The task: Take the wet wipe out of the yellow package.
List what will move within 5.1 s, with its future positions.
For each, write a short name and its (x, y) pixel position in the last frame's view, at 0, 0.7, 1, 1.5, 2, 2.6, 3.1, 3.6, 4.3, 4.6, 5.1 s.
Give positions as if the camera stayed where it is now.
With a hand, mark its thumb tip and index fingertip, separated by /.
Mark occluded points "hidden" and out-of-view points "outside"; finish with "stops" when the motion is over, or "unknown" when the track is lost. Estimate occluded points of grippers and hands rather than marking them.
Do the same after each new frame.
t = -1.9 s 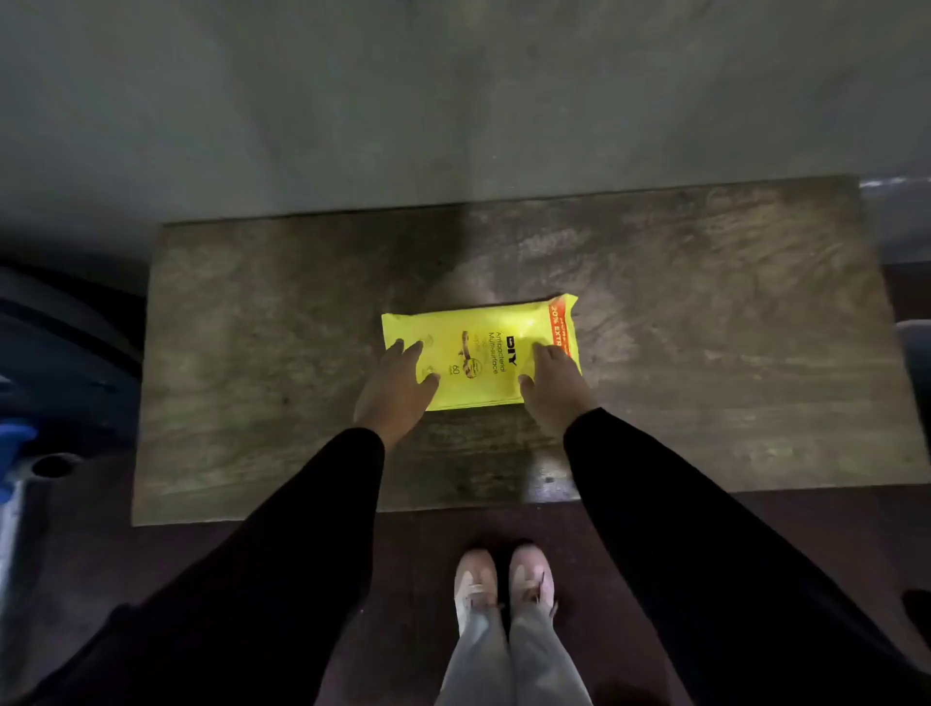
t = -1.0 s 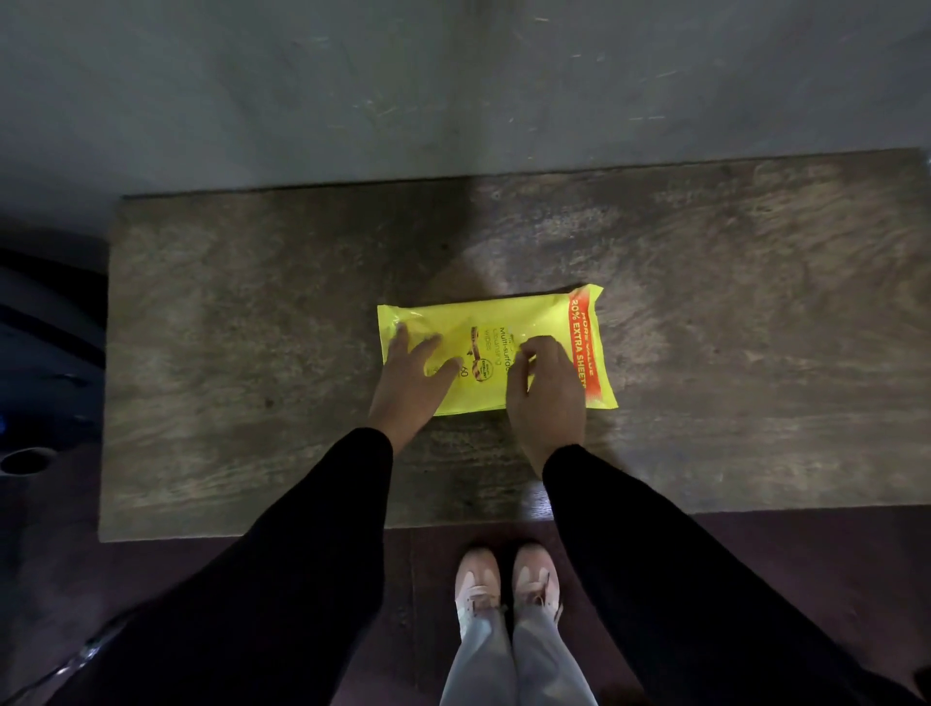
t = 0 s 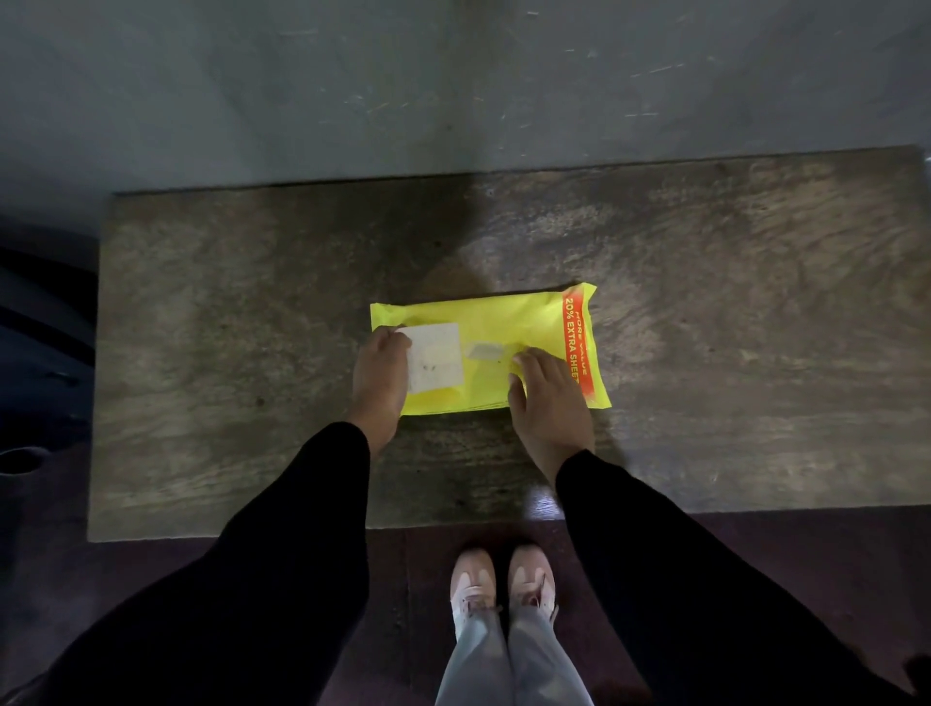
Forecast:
white wet wipe: (487, 351) (487, 351) (487, 351) (487, 351) (473, 352) (477, 357) (477, 356) (475, 356) (476, 343) (481, 347) (500, 330)
left hand: (403, 338)/(414, 342) (401, 340)/(411, 328) (401, 340)/(413, 329) (401, 343)/(407, 326) (403, 341)/(409, 325) (405, 340)/(411, 323) (403, 340)/(410, 322) (403, 342)/(411, 326) stops
right hand: (513, 376)/(513, 368) (496, 371)/(495, 366) (497, 359)/(496, 364) (492, 360)/(492, 371) (482, 365)/(493, 361) (495, 364)/(491, 361) (497, 378)/(496, 366) (507, 372)/(502, 366) (472, 347)/(485, 330) (496, 350)/(491, 347) (533, 309)/(516, 311)

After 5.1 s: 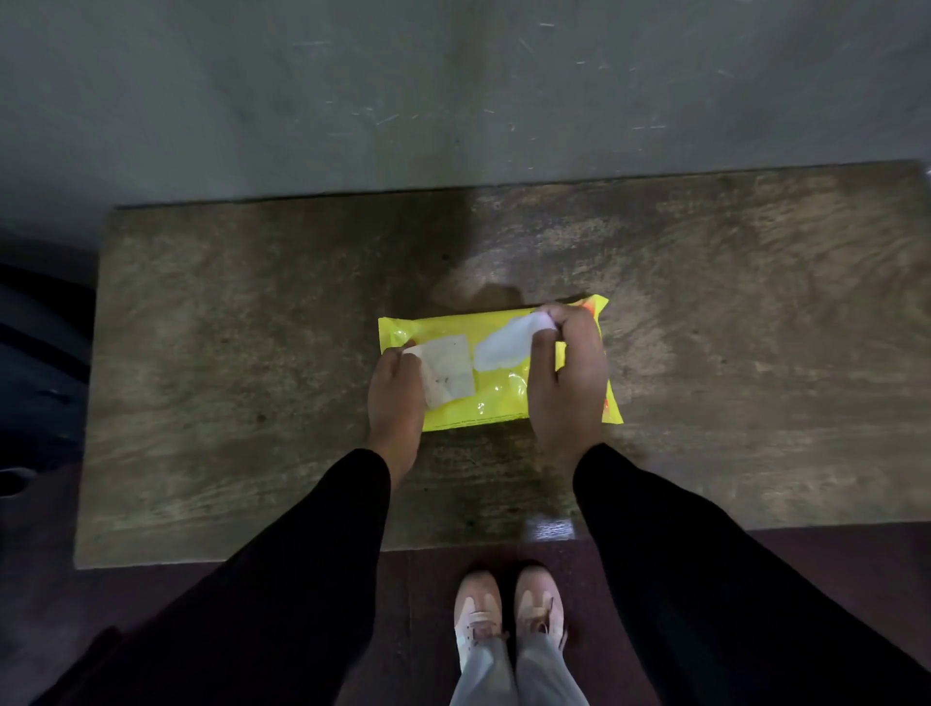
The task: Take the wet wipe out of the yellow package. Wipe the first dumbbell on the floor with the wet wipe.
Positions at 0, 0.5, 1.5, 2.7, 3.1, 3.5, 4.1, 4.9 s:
white wet wipe: (514, 341) (565, 312) (499, 468) (515, 469) (525, 477) (608, 506) outside outside
left hand: (409, 355)/(421, 345) (415, 351)/(428, 367) (468, 410)/(470, 347) (476, 413)/(440, 349) (460, 423)/(436, 364) (543, 444)/(521, 384) outside outside
right hand: (549, 319)/(529, 321) (667, 282)/(658, 265) (481, 402)/(487, 359) (505, 415)/(535, 361) (518, 466)/(540, 392) (676, 523)/(656, 510) outside outside

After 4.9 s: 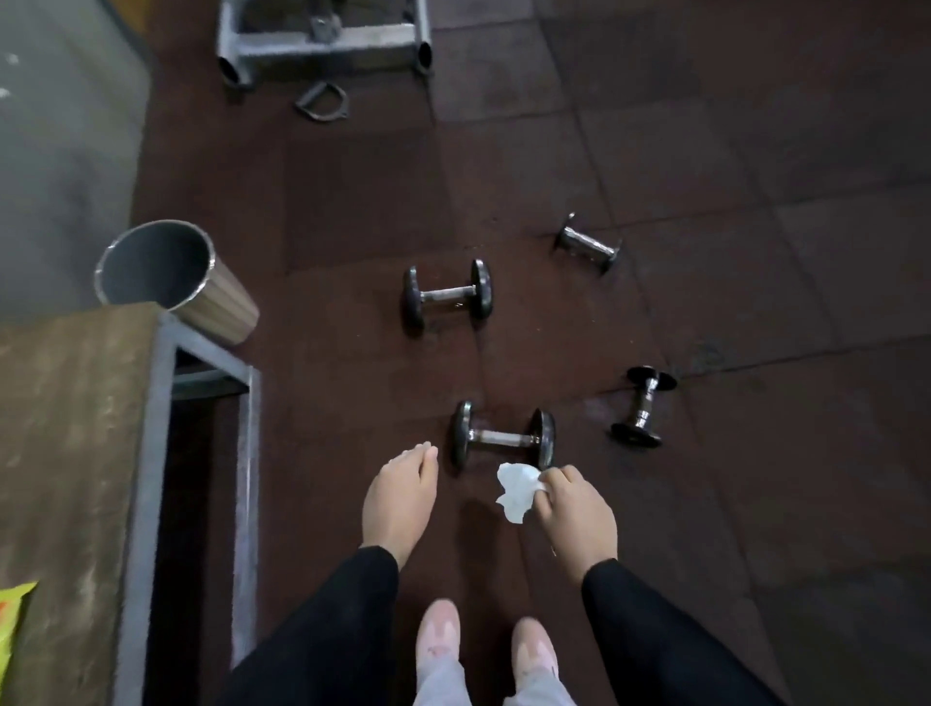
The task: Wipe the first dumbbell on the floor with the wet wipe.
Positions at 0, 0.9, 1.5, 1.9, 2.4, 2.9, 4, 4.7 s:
white wet wipe: (519, 491) (488, 458) (497, 440) (497, 440) (496, 439) (487, 437) (496, 440) (488, 439)
left hand: (428, 445)/(427, 435) (470, 422)/(467, 404) stops
right hand: (549, 483)/(548, 489) (493, 447)/(491, 447) (478, 441)/(478, 425) (475, 441)/(478, 425) (479, 445)/(478, 427) (484, 443)/(485, 430) (499, 446)/(499, 428) (491, 441)/(490, 431)

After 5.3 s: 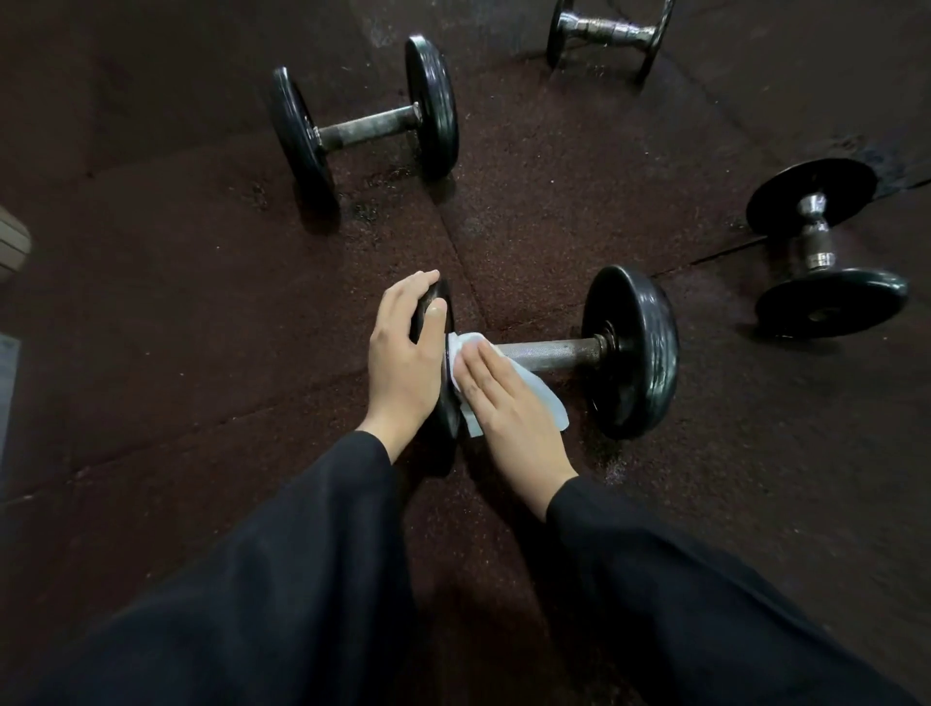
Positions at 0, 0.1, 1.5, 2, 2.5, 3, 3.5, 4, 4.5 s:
white wet wipe: (508, 381) (508, 384) (524, 383) (538, 376) (537, 381) (541, 364) (526, 392) (537, 419) (513, 334)
black dumbbell with steel handle: (534, 355) (533, 356) (533, 358) (533, 356) (533, 356) (529, 359) (532, 363) (531, 376) (524, 338)
left hand: (435, 302)/(440, 277) (434, 301)/(439, 277) (435, 303)/(439, 276) (436, 300)/(441, 275) (436, 299)/(436, 272) (452, 380)/(395, 303) (451, 369)/(395, 302) (442, 358)/(383, 305) (426, 277)/(393, 259)
right hand: (487, 388)/(472, 356) (489, 385)/(475, 366) (552, 354)/(563, 357) (563, 375)/(571, 368) (564, 385)/(571, 380) (552, 372)/(557, 351) (547, 375)/(552, 399) (557, 409)/(557, 393) (524, 359)/(512, 330)

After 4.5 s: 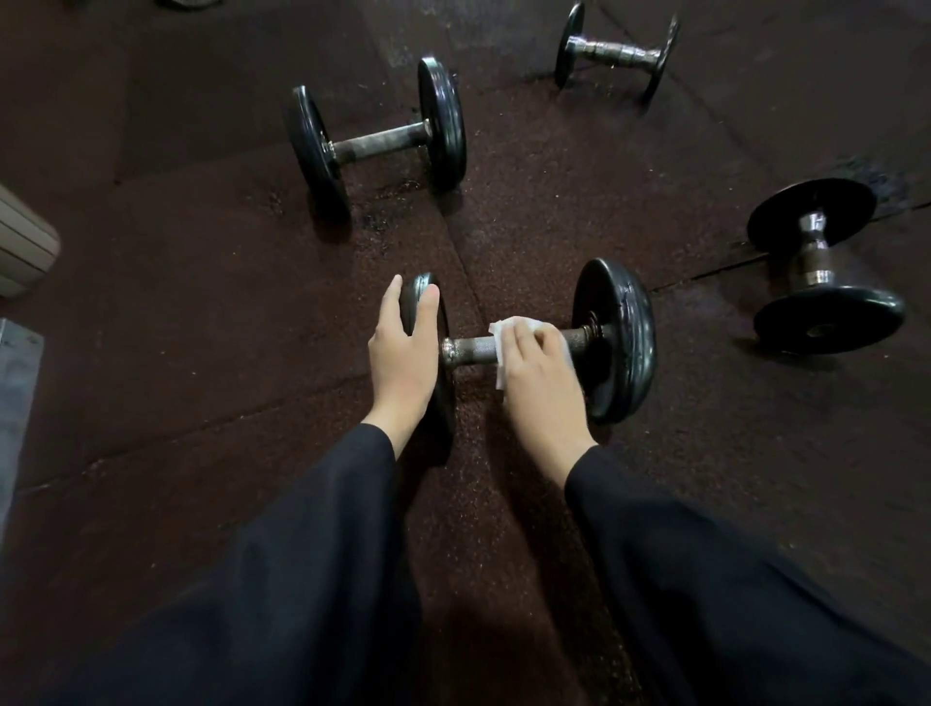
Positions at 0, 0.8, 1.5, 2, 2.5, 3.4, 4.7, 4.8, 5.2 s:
white wet wipe: (512, 342) (467, 352) (466, 356) (489, 352) (536, 326) (474, 337) (517, 349) (522, 347) (545, 323)
black dumbbell with steel handle: (521, 346) (518, 328) stops
left hand: (428, 285)/(398, 267) (420, 267)/(401, 251) (421, 274)/(402, 256) stops
right hand: (522, 366)/(511, 339) (482, 366)/(470, 336) (490, 363)/(473, 337) (515, 363)/(502, 340) (556, 340)/(554, 333) (492, 355)/(485, 343) (532, 354)/(525, 318) (550, 365)/(548, 321) (537, 378)/(559, 365)

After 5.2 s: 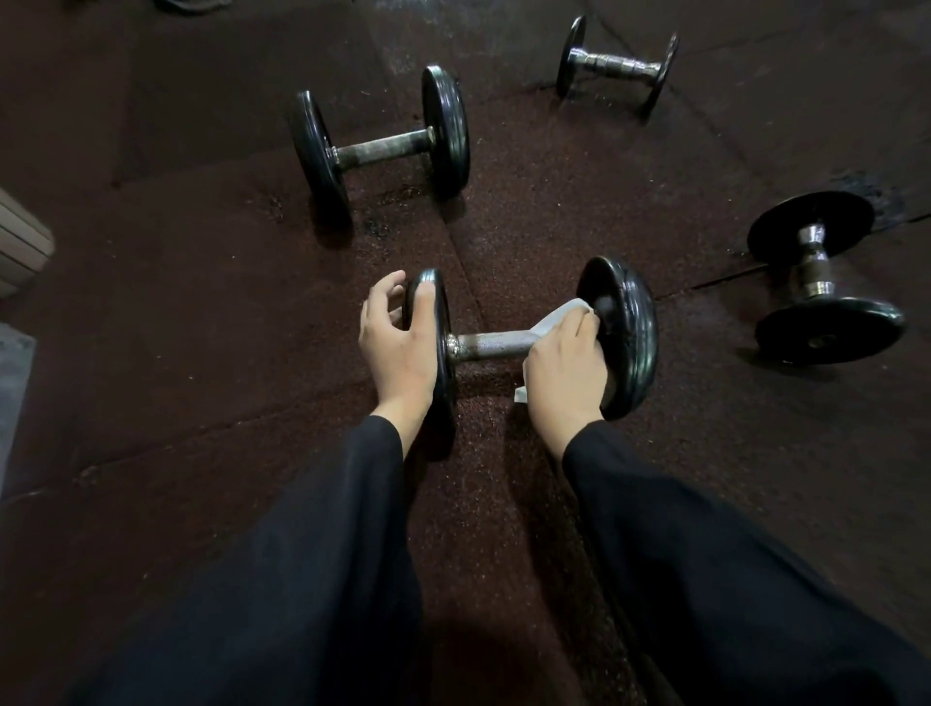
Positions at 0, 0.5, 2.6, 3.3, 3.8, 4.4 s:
white wet wipe: (550, 330) (526, 370) (456, 409) (438, 404) (442, 374) hidden
black dumbbell with steel handle: (524, 342) (523, 333) (505, 368) stops
left hand: (423, 282)/(404, 269) (455, 371)/(396, 294) (383, 319)/(373, 302) stops
right hand: (541, 385)/(563, 373) (557, 335)/(562, 330) (474, 415)/(465, 398) (459, 395)/(444, 395) (459, 393)/(452, 384) (526, 356)/(528, 349)

